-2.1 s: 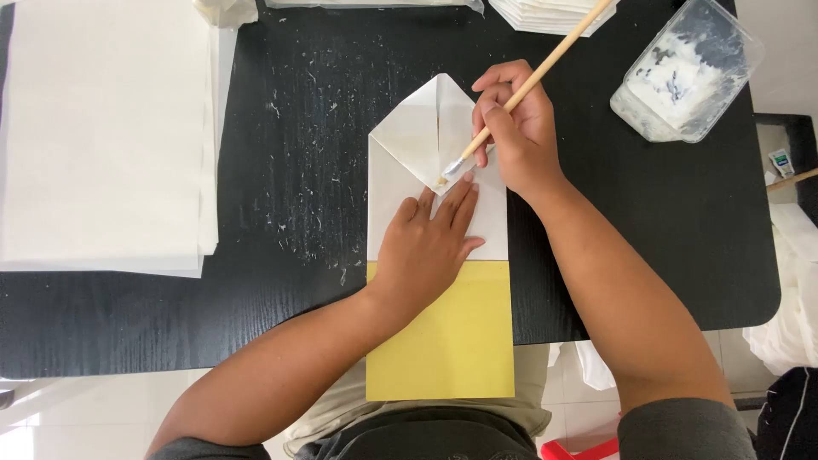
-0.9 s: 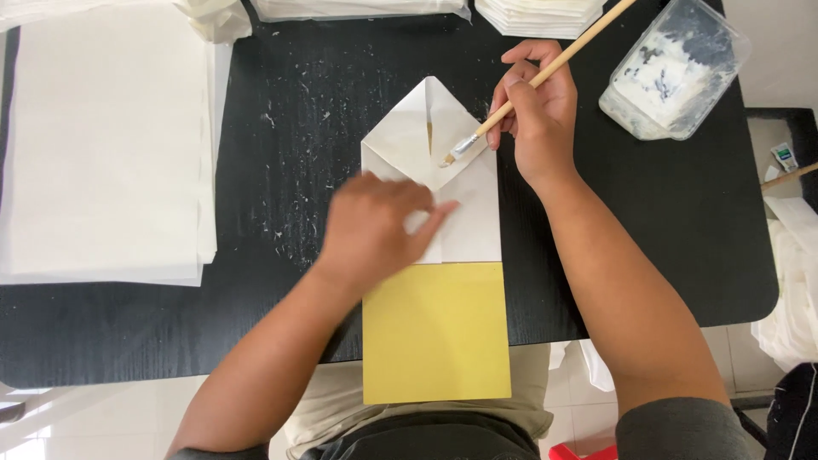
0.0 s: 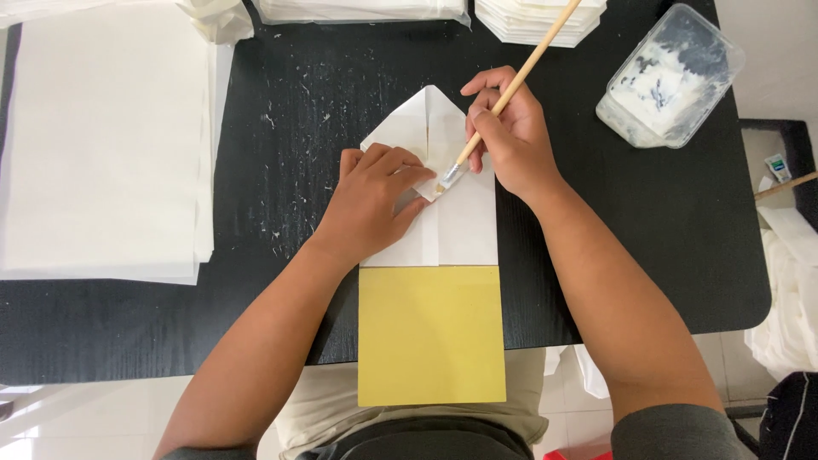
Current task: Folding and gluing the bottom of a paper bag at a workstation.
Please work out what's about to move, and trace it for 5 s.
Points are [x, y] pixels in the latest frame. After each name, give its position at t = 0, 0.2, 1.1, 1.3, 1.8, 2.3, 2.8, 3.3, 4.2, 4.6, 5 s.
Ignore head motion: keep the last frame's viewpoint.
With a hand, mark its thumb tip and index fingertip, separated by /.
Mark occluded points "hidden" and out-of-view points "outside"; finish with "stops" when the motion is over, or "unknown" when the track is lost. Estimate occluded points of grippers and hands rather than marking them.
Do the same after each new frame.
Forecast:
wooden-handled glue brush: [514, 87] [509, 90] [532, 91] [540, 92] [547, 90] [551, 84] [565, 80] [559, 83] [557, 80] [560, 85] [555, 107]
left hand: [425, 201]/[431, 178] [423, 200]/[431, 177] [428, 200]/[429, 178] [427, 200]/[429, 177] [429, 199]/[430, 179] [427, 200]/[429, 180] [427, 201]/[429, 179] [428, 201]/[429, 179] [420, 197]/[425, 174] [422, 199]/[419, 162] [414, 199]/[409, 147]
right hand: [473, 111]/[466, 98] [471, 113]/[464, 97] [476, 134]/[467, 127] [483, 125]/[478, 118] [494, 117]/[484, 111] [494, 117]/[483, 110] [504, 114]/[491, 105] [504, 106]/[492, 103] [482, 127]/[474, 113] [482, 134]/[470, 121] [437, 158]/[425, 146]

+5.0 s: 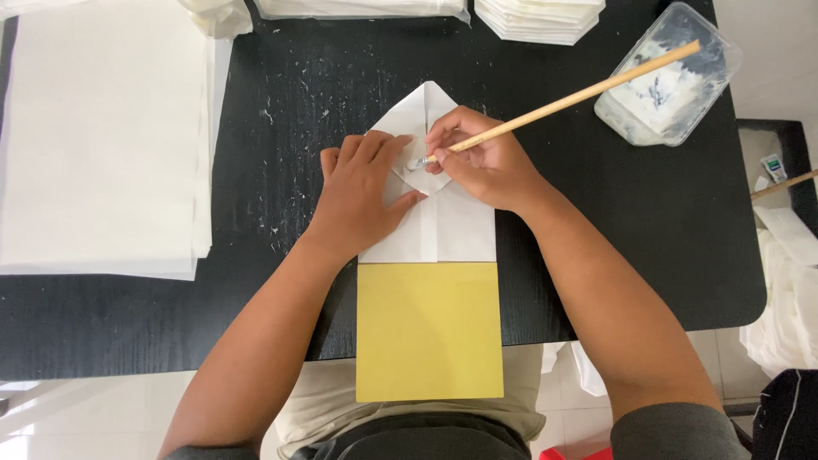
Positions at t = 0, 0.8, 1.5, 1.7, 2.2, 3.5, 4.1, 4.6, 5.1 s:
wooden-handled glue brush: [555, 106] [529, 94] [549, 84] [544, 87] [552, 84] [542, 87] [548, 83] [553, 107] [548, 88]
left hand: [414, 196]/[409, 144] [417, 194]/[424, 167] [420, 195]/[426, 166] [420, 193]/[426, 166] [421, 195]/[427, 165] [421, 195]/[427, 166] [421, 194]/[425, 165] [416, 195]/[401, 131] [418, 196]/[411, 141]
right hand: [437, 155]/[426, 143] [457, 154]/[440, 137] [480, 135]/[466, 123] [475, 137]/[463, 125] [481, 136]/[466, 123] [477, 134]/[462, 125] [485, 124]/[470, 113] [435, 154]/[427, 140] [453, 140]/[446, 125]

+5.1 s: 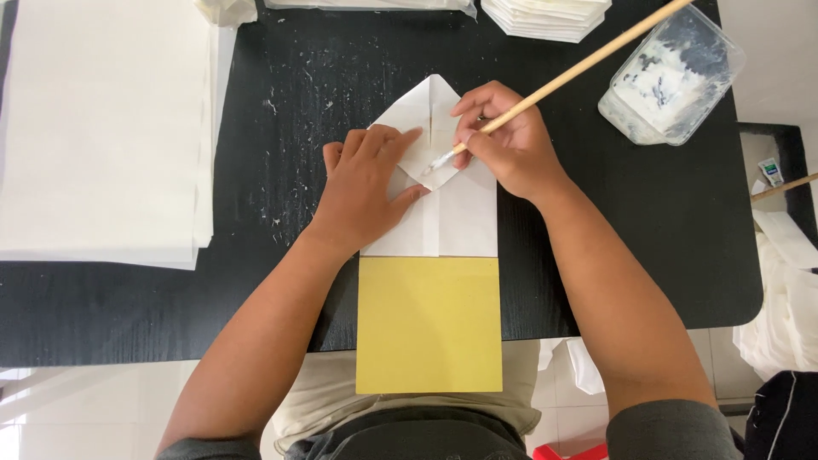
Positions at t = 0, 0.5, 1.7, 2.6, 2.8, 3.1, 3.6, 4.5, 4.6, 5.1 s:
wooden-handled glue brush: [557, 84] [519, 91] [534, 87] [670, 51] [726, 70] [769, 102] [670, 100] [699, 99] stops
left hand: [423, 190]/[417, 134] [425, 190]/[431, 163] [427, 187]/[432, 162] [423, 187]/[432, 162] [425, 188]/[431, 163] [423, 188]/[431, 161] [423, 187]/[431, 161] [413, 182]/[424, 156] [412, 180]/[423, 155] [415, 160]/[415, 144]
right hand: [460, 134]/[454, 119] [459, 130]/[453, 117] [471, 120]/[466, 106] [554, 52]/[560, 47] [623, 30]/[616, 34] [715, 21]/[708, 10] [723, 93]/[689, 43] [564, 97]/[539, 69] [498, 149]/[471, 120] [474, 146]/[496, 65]

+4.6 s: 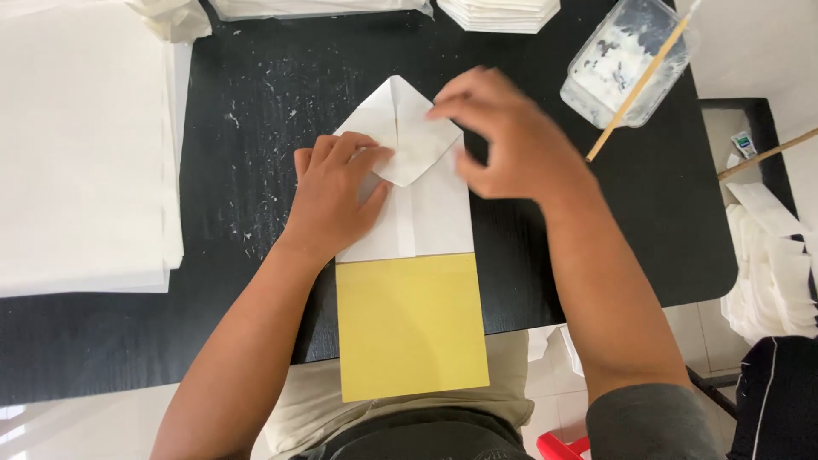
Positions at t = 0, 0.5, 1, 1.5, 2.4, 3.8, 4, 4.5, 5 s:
left hand: [381, 182]/[390, 157] [383, 163]/[381, 147] [387, 155]/[389, 135] [377, 160]/[387, 147] [353, 164]/[351, 160] [351, 176]/[355, 167] [346, 165]/[349, 164] [355, 163]/[350, 167] [329, 123]/[375, 125]
right hand: [461, 146]/[430, 118] [437, 144]/[449, 62] [427, 172]/[419, 123] [415, 161]/[406, 135] [415, 151]/[391, 131] [408, 159]/[392, 129] [408, 157]/[392, 129] [408, 156]/[394, 127] [410, 143]/[396, 127]

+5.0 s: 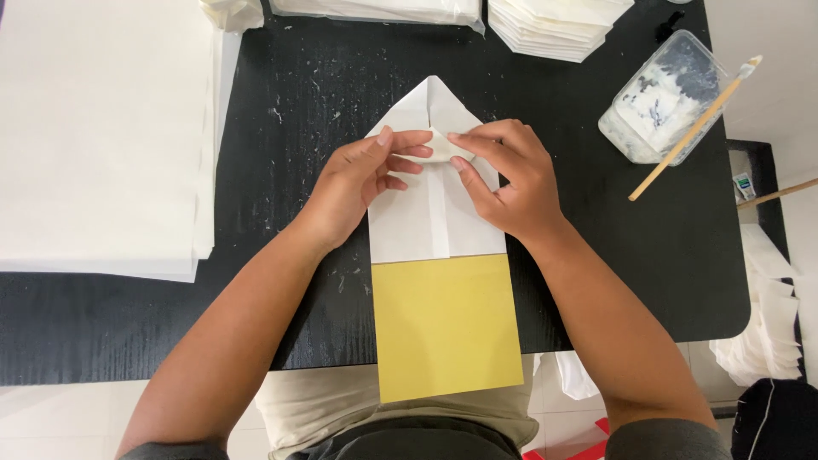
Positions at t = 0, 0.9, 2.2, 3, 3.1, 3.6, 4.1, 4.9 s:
left hand: [386, 130]/[425, 136] [398, 150]/[440, 140] [396, 146]/[430, 138] [376, 155]/[458, 153] [379, 159]/[460, 153] [403, 199]/[464, 149] [409, 212]/[466, 152] [405, 203]/[463, 151]
right hand: [458, 157]/[449, 141] [462, 155]/[456, 155] [365, 366]/[335, 399] [463, 162]/[459, 159] [466, 162]/[461, 159] [471, 161]/[465, 156] [482, 156]/[475, 151] [471, 163]/[463, 153]

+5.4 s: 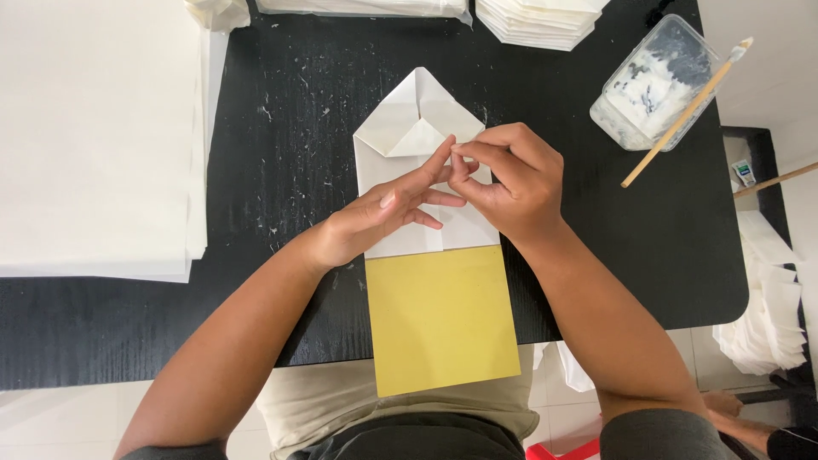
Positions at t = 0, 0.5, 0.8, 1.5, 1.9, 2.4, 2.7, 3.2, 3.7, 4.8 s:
wooden-handled glue brush: [686, 112] [686, 112] [686, 112] [686, 112] [686, 112] [686, 112] [686, 112] [686, 112] [686, 112] [735, 97]
left hand: [392, 197]/[452, 143] [398, 184]/[442, 127] [380, 135]/[386, 137] [434, 185]/[425, 131] [433, 191]/[426, 137] [424, 192]/[421, 142] [396, 185]/[396, 155] [394, 176]/[388, 155] [396, 178]/[389, 150] [398, 175]/[390, 148]
right hand: [466, 148]/[458, 146] [484, 135]/[473, 137] [513, 116]/[515, 121] [488, 119]/[487, 106] [460, 150]/[439, 133] [441, 163]/[427, 134] [441, 164]/[431, 135] [436, 167]/[435, 128] outside/[809, 3] [730, 77]/[719, 75]

